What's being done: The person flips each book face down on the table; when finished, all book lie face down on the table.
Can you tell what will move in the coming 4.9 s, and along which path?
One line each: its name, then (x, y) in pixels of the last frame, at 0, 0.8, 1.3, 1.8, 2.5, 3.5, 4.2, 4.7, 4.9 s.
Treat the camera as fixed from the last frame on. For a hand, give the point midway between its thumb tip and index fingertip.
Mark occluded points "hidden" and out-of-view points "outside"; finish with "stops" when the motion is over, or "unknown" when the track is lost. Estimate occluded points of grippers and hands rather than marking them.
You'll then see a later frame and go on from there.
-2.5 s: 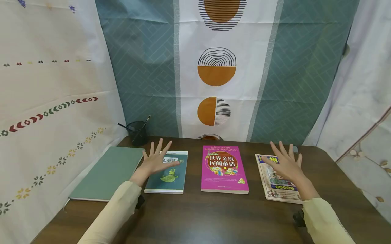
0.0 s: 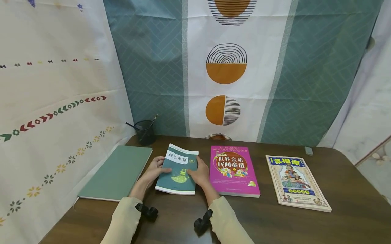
teal paperback book: (178, 169) (182, 165) (184, 164) (186, 162) (184, 157) (191, 153) (184, 156) (177, 165) (177, 167)
left hand: (166, 164) (172, 157) (177, 155) (183, 155) (190, 154) (178, 148) (171, 149) (165, 157) (165, 159)
right hand: (191, 163) (192, 160) (188, 149) (186, 141) (191, 138) (206, 134) (202, 141) (191, 154) (191, 157)

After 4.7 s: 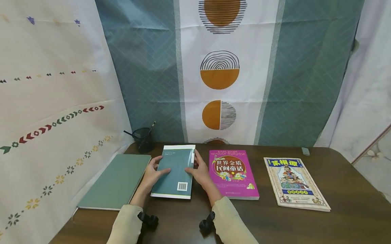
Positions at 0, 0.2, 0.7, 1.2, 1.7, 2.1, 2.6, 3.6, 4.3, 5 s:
left hand: (164, 163) (164, 165) (162, 171) (164, 172) (164, 168) (187, 164) (211, 167) (214, 169) (214, 165) (216, 160)
right hand: (189, 159) (189, 161) (187, 165) (188, 168) (188, 164) (204, 152) (239, 152) (243, 159) (244, 158) (244, 156)

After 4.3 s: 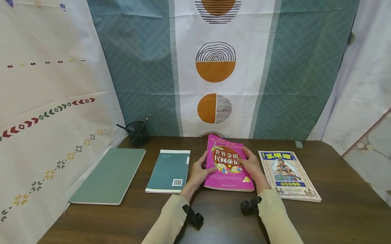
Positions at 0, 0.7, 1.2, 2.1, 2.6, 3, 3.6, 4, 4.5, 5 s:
pink paperback book: (227, 163) (228, 161) (229, 159) (228, 157) (227, 156) (227, 156) (231, 157) (231, 155) (228, 151) (226, 154)
left hand: (209, 159) (211, 155) (214, 152) (220, 153) (220, 152) (223, 155) (229, 157) (229, 155) (216, 151) (209, 152)
right hand: (239, 152) (239, 150) (234, 139) (221, 138) (223, 134) (225, 134) (228, 133) (231, 130) (240, 124) (242, 128)

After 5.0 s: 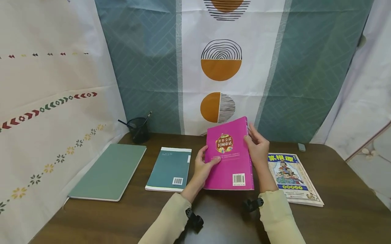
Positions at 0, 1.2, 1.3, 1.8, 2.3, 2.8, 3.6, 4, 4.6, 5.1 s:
pink paperback book: (229, 155) (226, 163) (226, 164) (226, 165) (227, 167) stops
left hand: (212, 152) (210, 160) (210, 161) (209, 163) (211, 165) (211, 165) (212, 160) (251, 166) (270, 175) (281, 181)
right hand: (246, 129) (242, 143) (241, 144) (241, 148) (241, 152) (241, 155) (243, 153) (268, 151) (294, 160) (299, 161)

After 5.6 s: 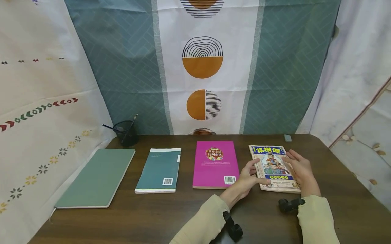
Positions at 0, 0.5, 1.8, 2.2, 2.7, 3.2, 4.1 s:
cream illustrated book: (275, 168) (275, 167) (270, 159) (269, 156) (269, 152) (268, 145) (261, 142)
left hand: (264, 170) (265, 174) (264, 165) (263, 163) (266, 162) (268, 161) (253, 150)
right hand: (287, 154) (284, 154) (269, 142) (263, 136) (265, 131) (269, 127) (277, 123)

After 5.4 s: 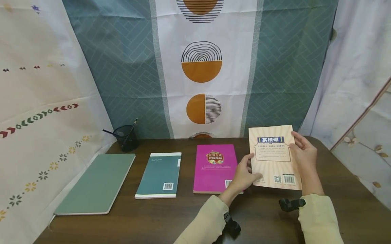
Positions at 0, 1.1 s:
cream illustrated book: (274, 157) (271, 170)
left hand: (257, 165) (256, 176)
right hand: (292, 137) (280, 153)

